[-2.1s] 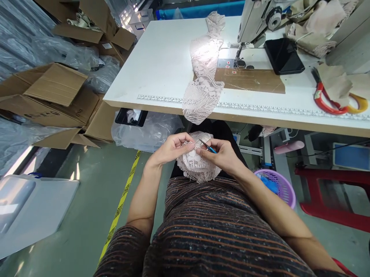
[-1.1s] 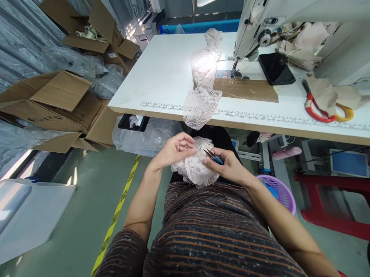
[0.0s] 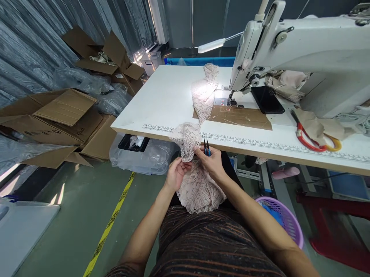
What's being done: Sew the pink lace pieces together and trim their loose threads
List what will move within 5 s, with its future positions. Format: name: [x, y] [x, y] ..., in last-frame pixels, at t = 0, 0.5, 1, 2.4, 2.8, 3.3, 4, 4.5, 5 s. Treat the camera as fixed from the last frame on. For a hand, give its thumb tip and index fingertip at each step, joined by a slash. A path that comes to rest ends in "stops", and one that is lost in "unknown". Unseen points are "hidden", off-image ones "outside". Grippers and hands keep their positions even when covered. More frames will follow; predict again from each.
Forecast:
blue thread snips: [207, 148] [205, 223] [208, 176] [227, 166] [221, 169] [235, 167] [214, 180] [219, 185] [204, 172]
chain of pink lace pieces: [199, 112] [202, 122] [204, 117] [202, 115] [202, 128] [206, 132] [204, 126] [205, 121] [204, 119]
left hand: [182, 159]/[184, 163] [194, 160]/[200, 161] [203, 175]/[202, 174] [204, 158]/[201, 164] [200, 198]/[192, 208] [211, 212]/[203, 224] [212, 222]/[204, 223] [207, 181]/[207, 178] [203, 179]/[202, 179]
right hand: [193, 147]/[197, 154] [205, 217]/[201, 217] [208, 182]/[206, 184] [217, 161]/[215, 165] [211, 167]/[207, 172] [227, 164]/[219, 164] [200, 182]/[211, 191] [207, 188]/[210, 192] [206, 170]/[212, 184]

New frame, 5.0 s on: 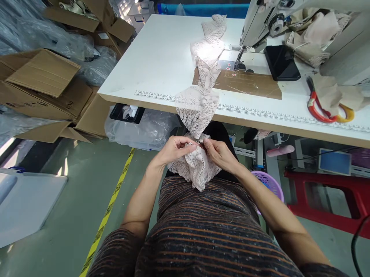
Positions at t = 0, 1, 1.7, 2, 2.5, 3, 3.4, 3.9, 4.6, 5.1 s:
blue thread snips: [201, 143] [215, 148] [231, 141] [202, 152] [216, 140] [213, 145] [223, 143] [208, 137] [219, 166] [231, 141]
bundle of pink lace pieces: [195, 163] [196, 160] [199, 159] [191, 162] [197, 158] [196, 162] [199, 160] [190, 165] [197, 162] [199, 156]
left hand: [199, 149]/[198, 150] [186, 136]/[192, 140] [181, 156]/[178, 143] [179, 160]/[179, 143] [181, 135]/[181, 131] [201, 145]/[198, 144] [196, 136]/[191, 129] [194, 139]/[194, 141] [200, 163]/[198, 157] [211, 176]/[214, 151]
right hand: [203, 140]/[209, 155] [202, 152]/[206, 155] [217, 147]/[217, 147] [190, 163]/[187, 150] [202, 146]/[213, 154] [204, 151]/[212, 157] [210, 151]/[214, 154] [191, 140]/[198, 143] [205, 178]/[217, 178] [219, 140]/[218, 141]

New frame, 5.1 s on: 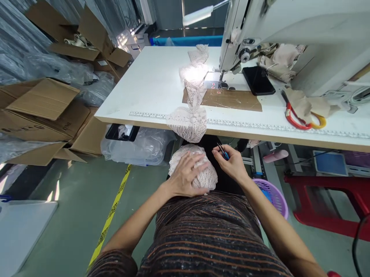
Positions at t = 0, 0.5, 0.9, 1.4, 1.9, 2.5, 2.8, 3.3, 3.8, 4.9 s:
blue thread snips: [223, 152] [207, 145] [196, 198] [210, 166] [203, 166] [189, 157] [191, 155] [192, 149] [206, 161] [192, 154]
chain of pink lace pieces: [194, 95] [192, 102] [192, 103] [192, 100] [192, 99] [192, 100] [192, 99] [192, 98] [190, 108] [194, 99]
bundle of pink lace pieces: [194, 169] [192, 172] [191, 173] [191, 178] [190, 182] [189, 179] [188, 178] [188, 172] [188, 168] [191, 173]
left hand: [208, 189]/[208, 163] [183, 153]/[185, 146] [180, 144]/[195, 148] [192, 167]/[191, 164] [187, 162]/[191, 158] [187, 162]/[189, 162] [187, 160]/[188, 163] [186, 150]/[187, 148] [199, 178]/[192, 189] [191, 161]/[192, 163]
right hand: [212, 152]/[212, 153] [194, 147]/[201, 154] [193, 205]/[196, 204] [197, 171]/[202, 174] [190, 170]/[195, 175] [189, 155]/[193, 168] [190, 155]/[191, 165] [195, 154]/[196, 163] [192, 163]/[198, 167] [194, 153]/[199, 166]

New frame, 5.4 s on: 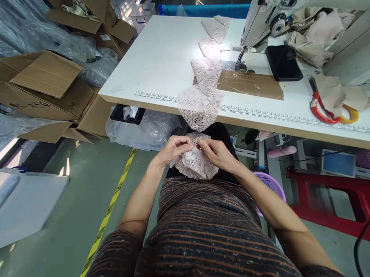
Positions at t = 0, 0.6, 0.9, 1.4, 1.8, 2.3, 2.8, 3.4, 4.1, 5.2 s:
blue thread snips: [198, 145] [235, 133] [242, 129] [222, 133] [207, 144] [211, 150] [216, 180] [206, 149] [210, 148] [209, 143]
bundle of pink lace pieces: [195, 159] [205, 155] [206, 153] [197, 157] [197, 161] [197, 161] [194, 161] [194, 162] [196, 160] [195, 159]
left hand: [196, 147]/[192, 152] [181, 141]/[188, 143] [186, 153]/[181, 160] [168, 120]/[172, 145] [179, 120]/[182, 146] [193, 140]/[193, 147] [191, 131]/[185, 132] [194, 138]/[197, 143] [196, 146]/[193, 148] [193, 141]/[184, 133]
right hand: [198, 142]/[199, 154] [222, 138]/[222, 141] [231, 133]/[231, 137] [212, 127]/[214, 126] [196, 144]/[193, 148] [197, 153]/[202, 155] [202, 188]/[191, 177] [194, 151]/[193, 150] [197, 148]/[200, 150] [197, 148]/[197, 145]

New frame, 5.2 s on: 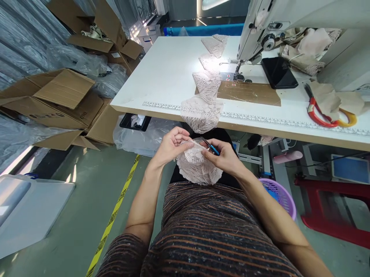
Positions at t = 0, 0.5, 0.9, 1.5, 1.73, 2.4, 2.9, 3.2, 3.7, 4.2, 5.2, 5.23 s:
blue thread snips: [212, 147] [229, 153] [223, 133] [219, 131] [222, 162] [221, 167] [208, 143] [209, 143] [231, 137] [217, 175] [204, 142] [204, 142]
chain of pink lace pieces: [206, 85] [206, 85] [207, 92] [206, 89] [211, 81] [214, 89] [214, 87] [213, 88] [213, 88] [215, 84] [211, 86] [211, 86]
left hand: [196, 146]/[188, 138] [200, 139]/[194, 139] [204, 132]/[201, 134] [182, 131]/[176, 130] [188, 131]/[185, 128] [211, 148]/[206, 151] [208, 147]/[206, 150] [207, 146]/[206, 150] [206, 147]/[204, 151] [184, 131]/[186, 131] [204, 146]/[204, 149] [204, 146]/[204, 149]
right hand: [201, 152]/[200, 150] [218, 153]/[221, 155] [216, 128]/[211, 140] [206, 130]/[210, 137] [210, 161]/[217, 166] [211, 167]/[208, 165] [209, 141]/[212, 155] [209, 142]/[210, 155] [221, 135]/[218, 138] [209, 175]/[212, 178] [206, 141]/[208, 154] [206, 141]/[208, 154]

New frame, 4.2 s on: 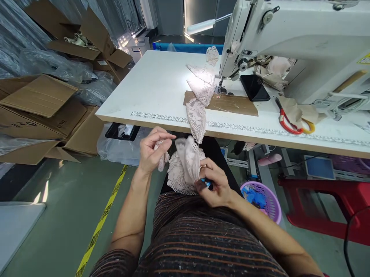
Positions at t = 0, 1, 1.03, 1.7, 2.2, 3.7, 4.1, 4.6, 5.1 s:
blue thread snips: [207, 183] [194, 151] [194, 151] [200, 157] [229, 158] [193, 155] [190, 157] [199, 167] [217, 156]
bundle of pink lace pieces: [186, 167] [190, 174] [190, 174] [189, 174] [198, 171] [185, 174] [187, 175] [185, 175] [192, 173]
left hand: [173, 142]/[176, 141] [194, 155]/[194, 158] [194, 155]/[193, 158] [192, 153]/[191, 158] [182, 163]/[186, 159] [182, 172]/[180, 160] [182, 161]/[178, 162] [187, 169]/[186, 168] [190, 156]/[188, 155]
right hand: [200, 183]/[202, 187] [195, 150]/[198, 162] [195, 150]/[198, 162] [190, 159]/[194, 162] [216, 161]/[217, 164] [180, 159]/[186, 163] [180, 162]/[184, 165] [186, 171]/[194, 177] [208, 153]/[207, 152]

